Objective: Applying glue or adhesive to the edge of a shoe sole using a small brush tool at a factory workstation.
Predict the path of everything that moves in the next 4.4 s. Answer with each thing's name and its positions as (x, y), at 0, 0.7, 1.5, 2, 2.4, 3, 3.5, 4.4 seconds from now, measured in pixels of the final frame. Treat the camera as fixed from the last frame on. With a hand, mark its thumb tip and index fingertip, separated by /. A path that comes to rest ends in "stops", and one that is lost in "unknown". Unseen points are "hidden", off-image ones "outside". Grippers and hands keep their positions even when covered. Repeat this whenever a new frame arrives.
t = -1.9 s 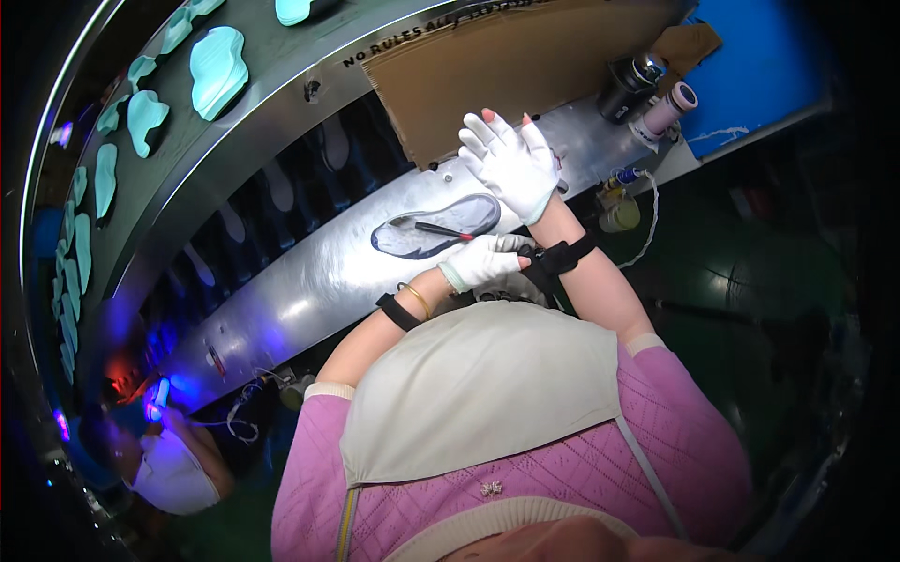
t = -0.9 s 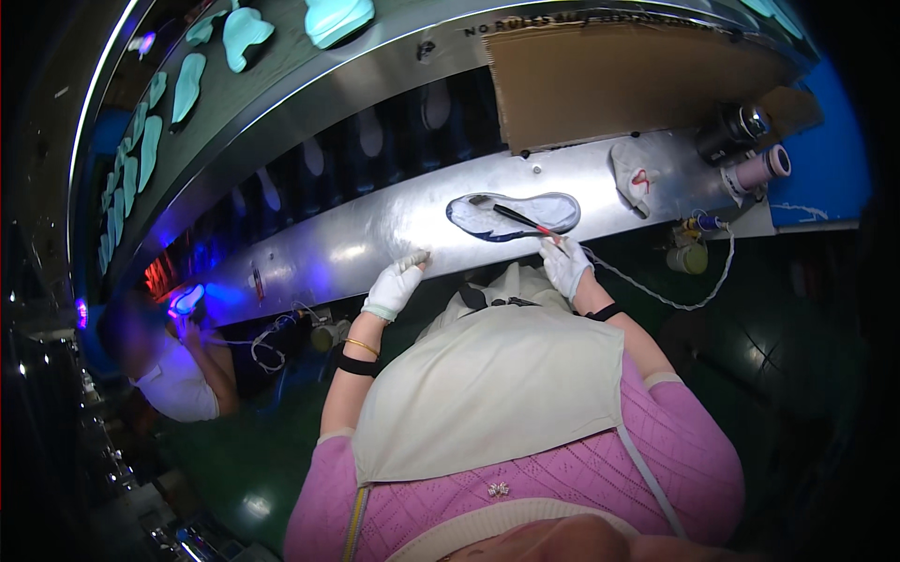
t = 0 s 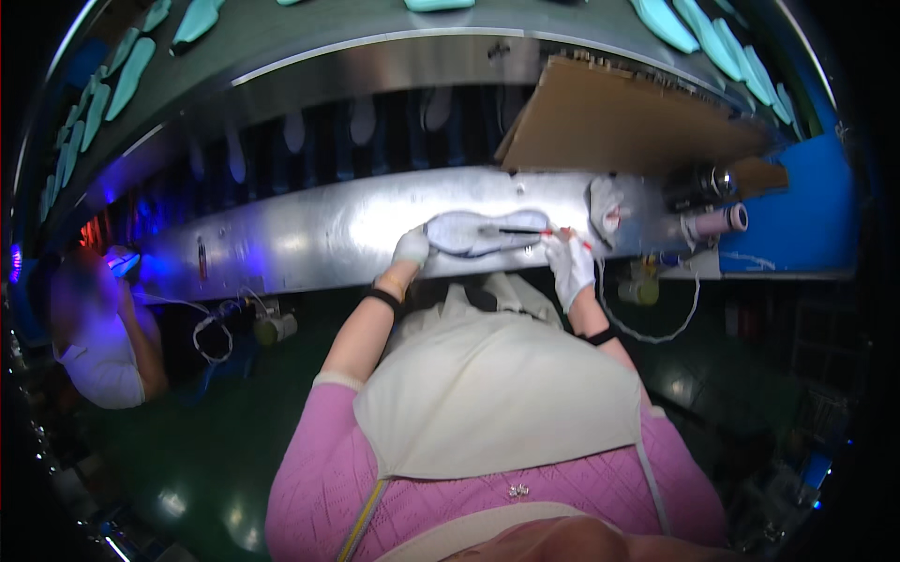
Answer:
glue brush with red and black handle: (520, 230) (513, 226) (563, 241) (565, 249) (554, 245) (573, 204) (545, 200) (541, 201)
turquoise shoe sole: (439, 3) (439, 3) outside outside outside hidden hidden hidden
turquoise shoe sole: outside outside outside outside outside (401, 263) (476, 267) (495, 263)
left hand: (415, 234)/(420, 229) (380, 110)/(396, 70) outside outside (299, 20)/(288, 11) (264, 128)/(289, 137) (402, 186)/(478, 180) (418, 199)/(478, 187)
right hand: (563, 231)/(553, 225) (495, 231)/(493, 224) (546, 241)/(554, 229) (551, 244)/(554, 236) (536, 245)/(539, 234) (556, 204)/(557, 191) (531, 203)/(530, 188) (522, 200)/(519, 190)

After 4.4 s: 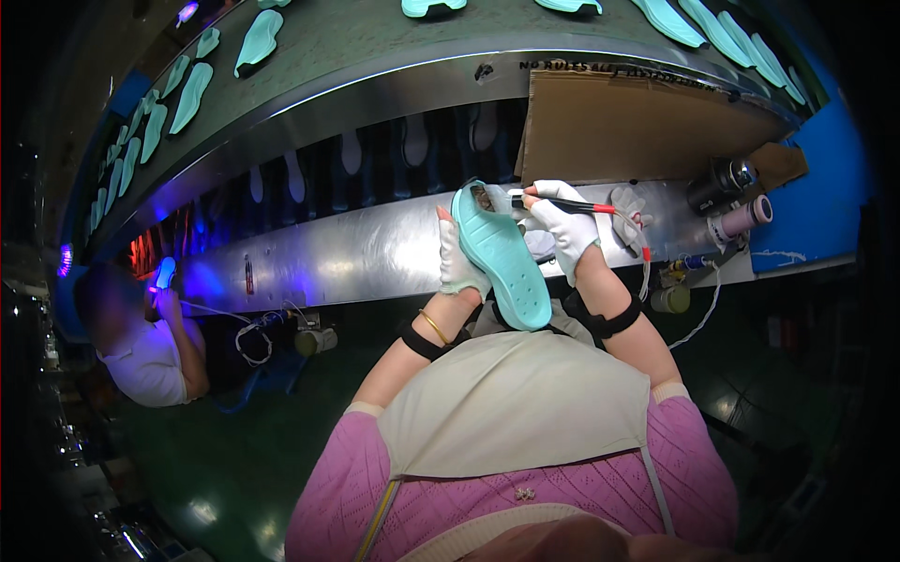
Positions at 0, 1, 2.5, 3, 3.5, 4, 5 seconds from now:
glue brush with red and black handle: (551, 202) (535, 245) (529, 239) (525, 260) (528, 260) (566, 226) (534, 246)
turquoise shoe sole: (499, 256) (480, 260) (448, 210) (484, 224) (475, 230) (445, 191) (492, 242)
left hand: (434, 203)/(490, 192) (416, 205)/(484, 203) (389, 205)/(466, 174) (447, 189)/(493, 203) (470, 185)/(491, 205) (402, 180)/(432, 164) (438, 208)/(483, 199)
right hand: (527, 200)/(526, 191) (506, 248)/(509, 245) (509, 243)/(510, 233) (506, 281)/(508, 272) (511, 271)/(511, 266) (539, 239)/(542, 228) (507, 249)/(509, 236)

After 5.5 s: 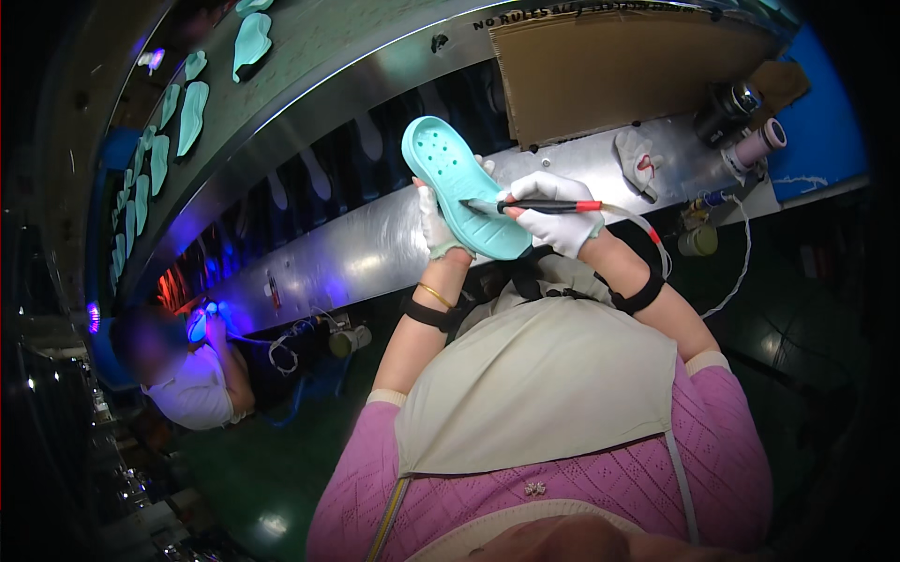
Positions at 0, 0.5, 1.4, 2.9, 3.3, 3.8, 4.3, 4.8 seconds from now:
glue brush with red and black handle: (534, 207) (539, 199) (527, 221) (535, 204) (534, 197) (550, 180) (558, 188) (589, 151)
turquoise shoe sole: (464, 190) (458, 161) (469, 156) (469, 171) (472, 171) (480, 182) (478, 176) (431, 119)
left hand: (413, 183)/(458, 154) (417, 183)/(465, 145) (413, 165)/(478, 148) (425, 178)/(473, 163) (432, 182)/(482, 167) (436, 184)/(487, 173) (433, 182)/(476, 172) (372, 138)/(444, 117)
right hand: (512, 210)/(512, 202) (514, 206)/(517, 194) (505, 226)/(505, 215) (501, 215)/(501, 215) (505, 206)/(504, 201) (527, 184)/(525, 171) (538, 196)/(534, 186) (585, 137)/(572, 138)

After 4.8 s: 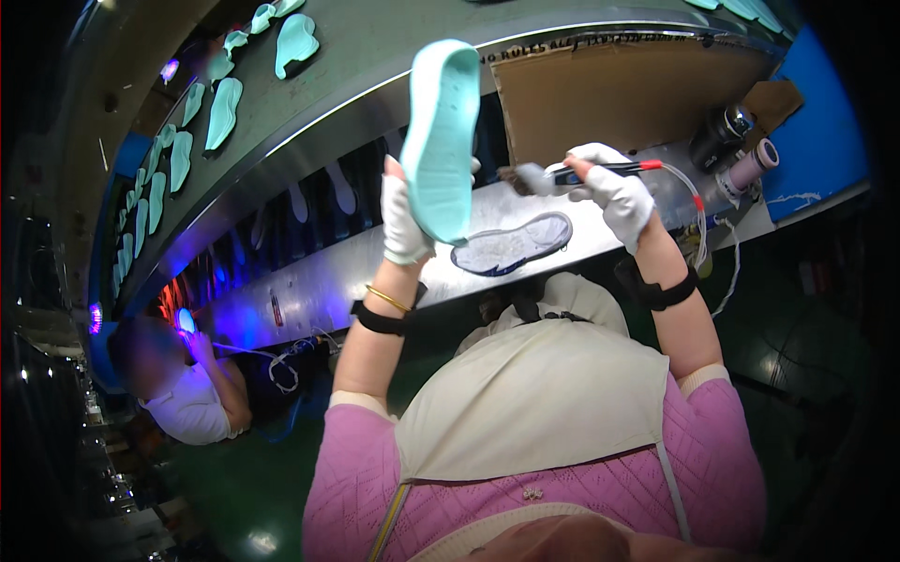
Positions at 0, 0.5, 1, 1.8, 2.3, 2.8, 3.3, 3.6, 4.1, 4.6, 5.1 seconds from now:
glue brush with red and black handle: (584, 173) (642, 146) (626, 157) (673, 147) (603, 172) (603, 186) (547, 189) (540, 162) (524, 191) (542, 228) (538, 238)
turquoise shoe sole: (442, 140) (393, 11) stops
turquoise shoe sole: (295, 45) (295, 45) (295, 45) (295, 45) (330, 23) (293, 78) (462, 250) (491, 229) (493, 228) (485, 247) (462, 207)
left hand: (387, 156)/(452, 141) (535, 161)/(547, 173) (636, 292)/(639, 285) (664, 294)/(682, 273) (350, 58)/(326, 27) (211, 90)/(230, 80) (388, 192)/(453, 163) (418, 187)/(476, 166) (420, 187)/(482, 167) (415, 208)/(492, 195) (416, 215)/(485, 187)
right hand: (579, 160)/(568, 161) (658, 145)/(647, 137) (641, 149)/(630, 142) (692, 144)/(675, 133) (606, 160)/(597, 154) (593, 191)/(596, 173) (528, 195)/(528, 180) (512, 167)/(517, 155) (500, 198)/(500, 183) (518, 236)/(519, 228) (513, 245)/(516, 234)

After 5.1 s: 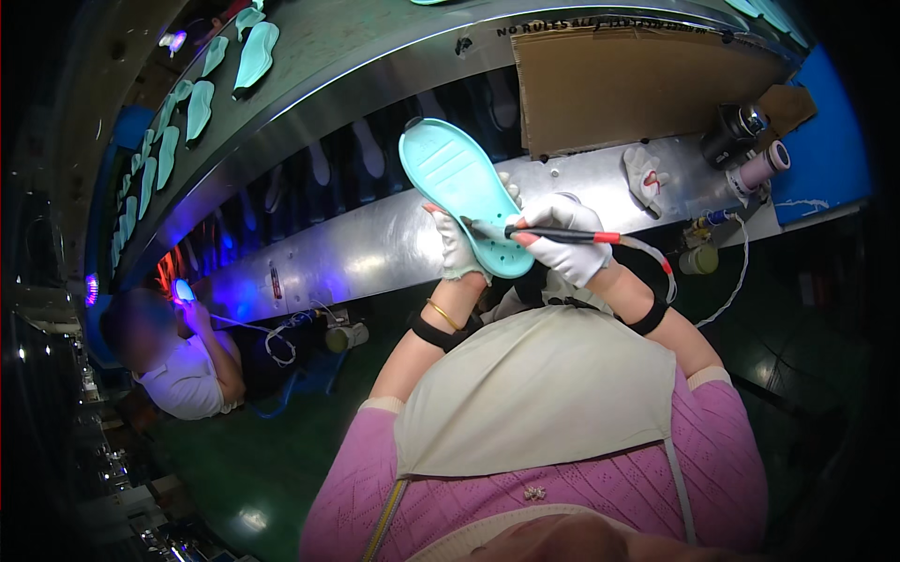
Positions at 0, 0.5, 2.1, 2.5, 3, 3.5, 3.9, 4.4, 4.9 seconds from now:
glue brush with red and black handle: (546, 233) (547, 227) (562, 173) (547, 182) (535, 223) (548, 209) (541, 227) (539, 220) (534, 224)
turquoise shoe sole: (465, 194) (443, 182) (473, 211) (504, 214) (480, 198) (471, 189) (473, 159) (482, 149) (513, 173)
left hand: (417, 203)/(491, 173) (387, 197)/(468, 152) (444, 195)/(489, 178) (454, 191)/(504, 181) (428, 182)/(477, 161) (410, 182)/(462, 156) (416, 181)/(482, 145) (419, 161)/(486, 143) (451, 156)/(491, 162)
right hand: (520, 239)/(523, 227) (523, 240)/(524, 227) (540, 173)/(543, 163) (519, 189)/(524, 178) (513, 232)/(514, 215) (523, 212)/(527, 206) (516, 236)/(519, 224) (517, 230)/(516, 218) (515, 243)/(510, 222)

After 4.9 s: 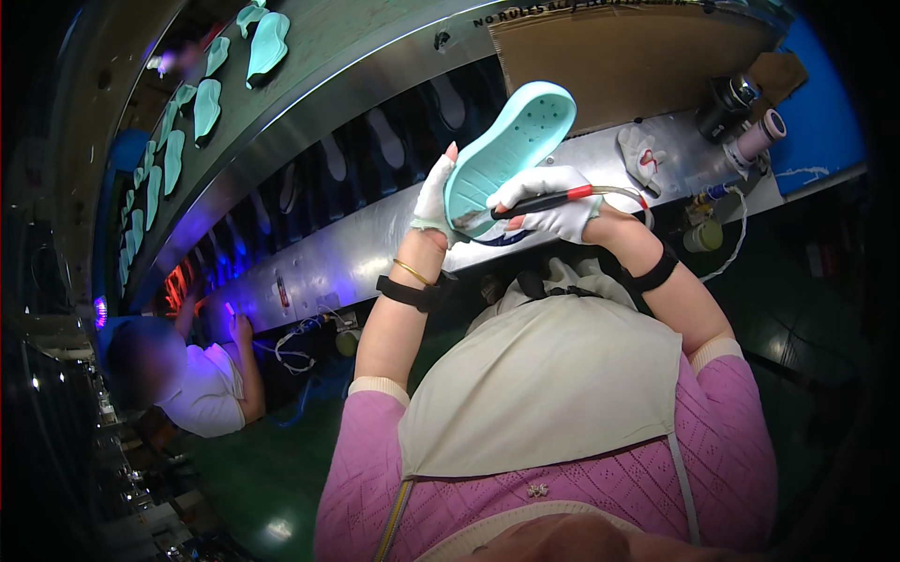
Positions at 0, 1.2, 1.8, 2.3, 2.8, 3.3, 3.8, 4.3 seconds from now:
glue brush with red and black handle: (532, 205) (540, 191) (573, 109) (556, 150) (548, 189) (611, 146) (612, 150) (575, 105)
turquoise shoe sole: (506, 157) (487, 163) (500, 178) (477, 173) (459, 152) (332, 8) stops
turquoise shoe sole: (267, 46) (267, 46) (267, 46) (267, 46) (267, 46) (258, 47) (233, 72) (413, 279)
left hand: (445, 146)/(485, 149) (448, 176)/(488, 161) (454, 183)/(508, 171) (433, 182)/(480, 172) (405, 171)/(449, 152) (295, 34)/(292, 22) (253, 52)/(248, 51) (363, 162)/(403, 160)
right hand: (514, 226)/(507, 205) (512, 194)/(515, 190) (546, 109)/(550, 103) (543, 157)/(539, 149) (522, 214)/(520, 207) (606, 156)/(600, 137) (604, 158)/(600, 140) (576, 109)/(566, 94)

